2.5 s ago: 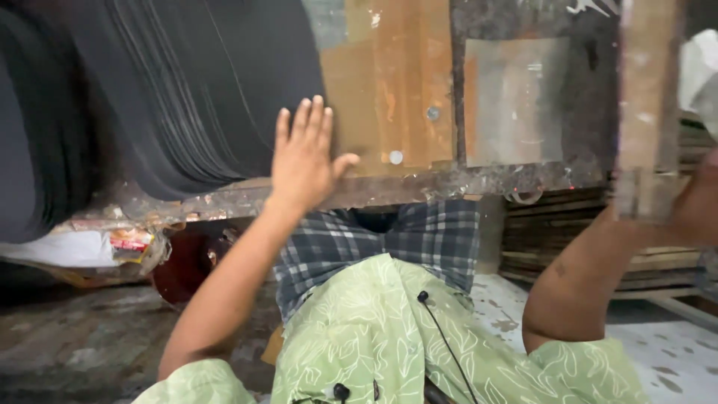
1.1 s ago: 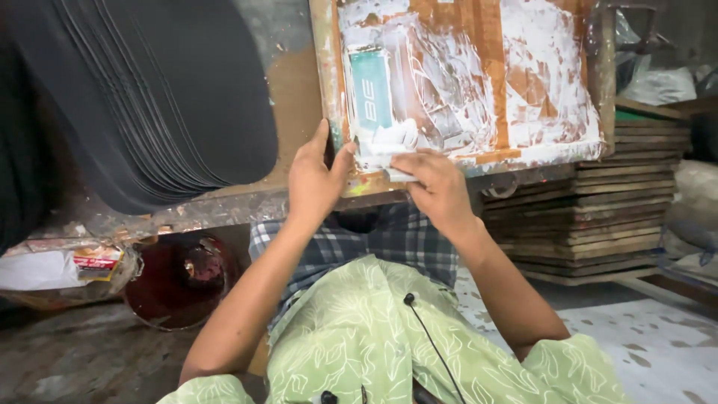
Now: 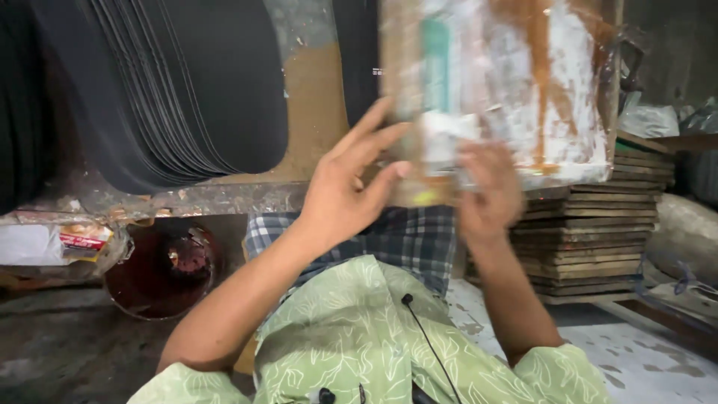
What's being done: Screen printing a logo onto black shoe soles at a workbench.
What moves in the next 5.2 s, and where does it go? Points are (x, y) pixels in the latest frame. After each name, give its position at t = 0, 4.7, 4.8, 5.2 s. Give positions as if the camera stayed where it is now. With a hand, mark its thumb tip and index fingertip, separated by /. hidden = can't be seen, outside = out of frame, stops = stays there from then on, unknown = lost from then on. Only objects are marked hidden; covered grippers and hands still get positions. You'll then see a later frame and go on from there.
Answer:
small ink-covered squeegee: (458, 144) hidden hidden (474, 135)
black shoe sole: hidden (409, 67) (410, 68) (365, 59)
left hand: (394, 160)/(391, 120) (422, 142)/(438, 117) (423, 155)/(437, 129) (384, 163)/(373, 119)

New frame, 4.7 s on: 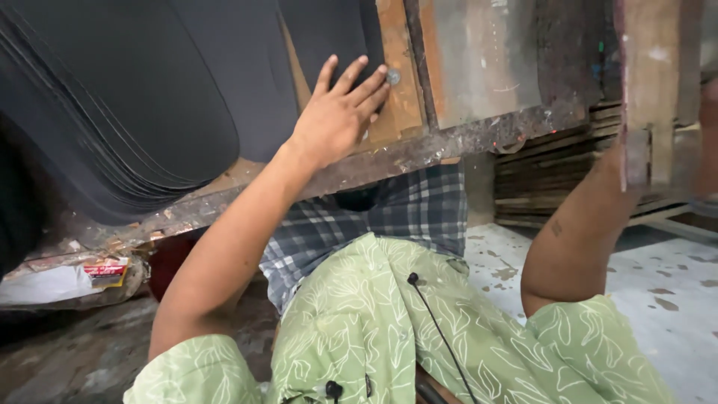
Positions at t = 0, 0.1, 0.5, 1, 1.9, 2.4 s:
wooden screen printing frame: hidden hidden (408, 51) (377, 40) (387, 45) (398, 37)
small ink-covered squeegee: hidden hidden (402, 106) (352, 74) (329, 135) (324, 48)
black shoe sole: (334, 39) (331, 41) (253, 50) hidden hidden hidden
left hand: (372, 119)/(384, 86) (373, 134)/(382, 102) (307, 160)/(292, 112) (288, 150)/(268, 122) (291, 155)/(272, 132) (303, 169)/(276, 138)

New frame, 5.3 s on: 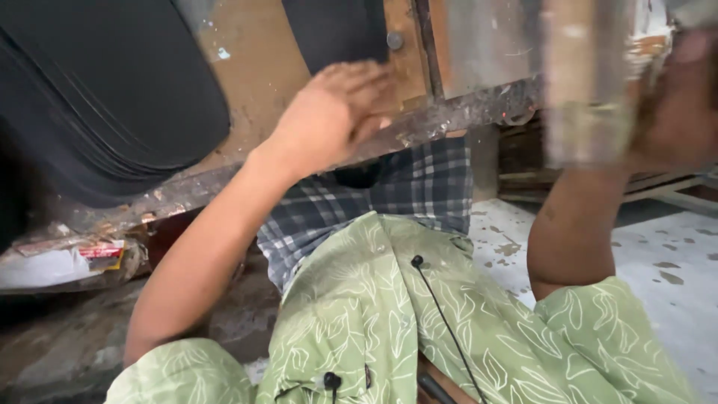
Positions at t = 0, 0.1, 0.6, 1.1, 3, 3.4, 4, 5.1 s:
wooden screen printing frame: (600, 67) (516, 34) (447, 10) (443, 4) hidden (637, 58) (448, 3) outside
small ink-covered squeegee: hidden (545, 45) (359, 41) (355, 109) hidden hidden (389, 84) outside
black shoe sole: (339, 34) (319, 26) hidden hidden hidden hidden hidden hidden
black shoe sole: hidden hidden hidden hidden outside (343, 25) hidden (316, 5)
left hand: (384, 120)/(390, 76) (361, 84)/(348, 10) (315, 107)/(280, 65) (312, 107)/(283, 66) (371, 20)/outside (377, 109)/(390, 74) (319, 103)/(286, 61) outside
right hand: (621, 70)/(640, 22) (553, 64)/(559, 14) (376, 56)/(359, 40) (375, 123)/(344, 102) unknown

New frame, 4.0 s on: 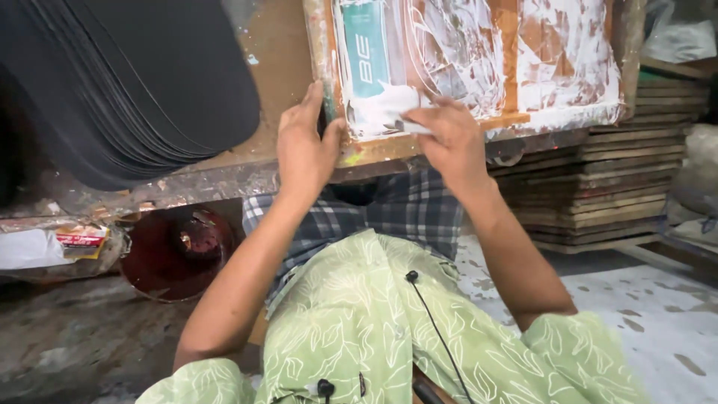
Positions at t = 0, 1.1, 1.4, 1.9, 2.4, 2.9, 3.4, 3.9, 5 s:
wooden screen printing frame: (471, 50) (579, 60) (590, 61) (608, 63) (624, 65) (644, 101) (492, 36) (463, 28) (636, 65)
small ink-covered squeegee: (409, 114) (643, 38) (653, 36) (670, 32) (684, 30) (706, 55) (449, 78) (369, 22) (702, 46)
black shoe sole: hidden (364, 39) (379, 33) hidden hidden hidden hidden hidden hidden
black shoe sole: hidden hidden hidden hidden (295, 36) (369, 17) outside hidden (358, 23)
left hand: (341, 123)/(314, 82) (334, 13)/outside (343, 15)/(333, 8) (197, 36)/outside (393, 144)/(364, 83) (430, 124)/(416, 54) (367, 97)/(339, 41) (338, 118)/(305, 77) (328, 27)/(318, 12)
right hand: (418, 129)/(409, 111) (641, 104)/(667, 80) unknown

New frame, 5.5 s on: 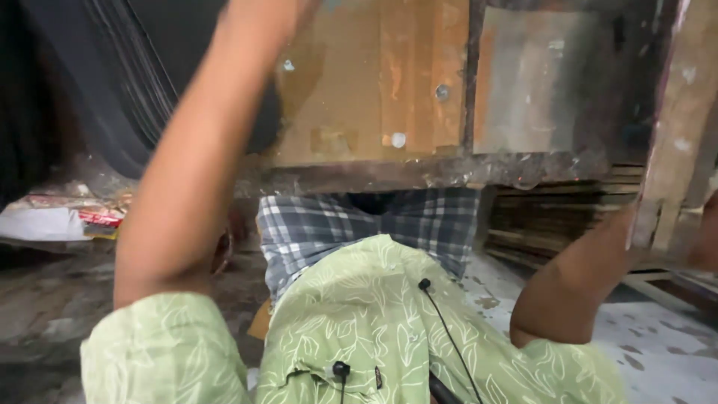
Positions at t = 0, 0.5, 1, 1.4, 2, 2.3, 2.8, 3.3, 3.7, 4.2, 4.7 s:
wooden screen printing frame: (662, 119) (653, 127) (643, 135) (646, 129) (664, 149) (595, 108) (510, 64) (507, 60) (505, 64) (691, 108) (694, 106)
small ink-covered squeegee: outside outside outside outside outside (635, 115) (427, 144) (410, 66) (439, 132) outside outside
black shoe sole: hidden (316, 60) (286, 44) (355, 50) (410, 60) (382, 46) (382, 46) (382, 46) (382, 46) (406, 51) hidden

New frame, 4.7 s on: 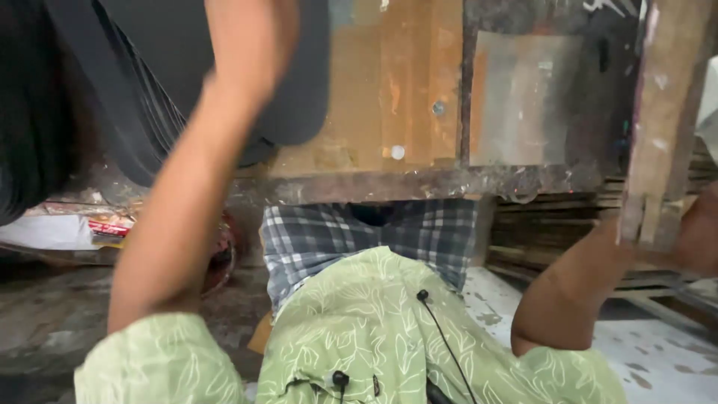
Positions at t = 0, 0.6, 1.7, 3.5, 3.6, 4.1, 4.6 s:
wooden screen printing frame: (668, 118) (640, 152) (493, 84) (691, 107) (684, 107) (646, 135) (641, 149)
small ink-covered squeegee: (708, 107) (717, 145) (416, 119) hidden hidden outside (712, 132)
black shoe sole: (297, 73) (396, 38) hidden hidden hidden hidden hidden
black shoe sole: hidden hidden hidden hidden (214, 62) (394, 42) (407, 77)
left hand: (285, 23)/(294, 11) (416, 99)/(435, 67) (373, 151)/(347, 115) unknown
right hand: outside (714, 184)/(699, 153) (431, 135)/(423, 117) outside (716, 152)/outside outside outside

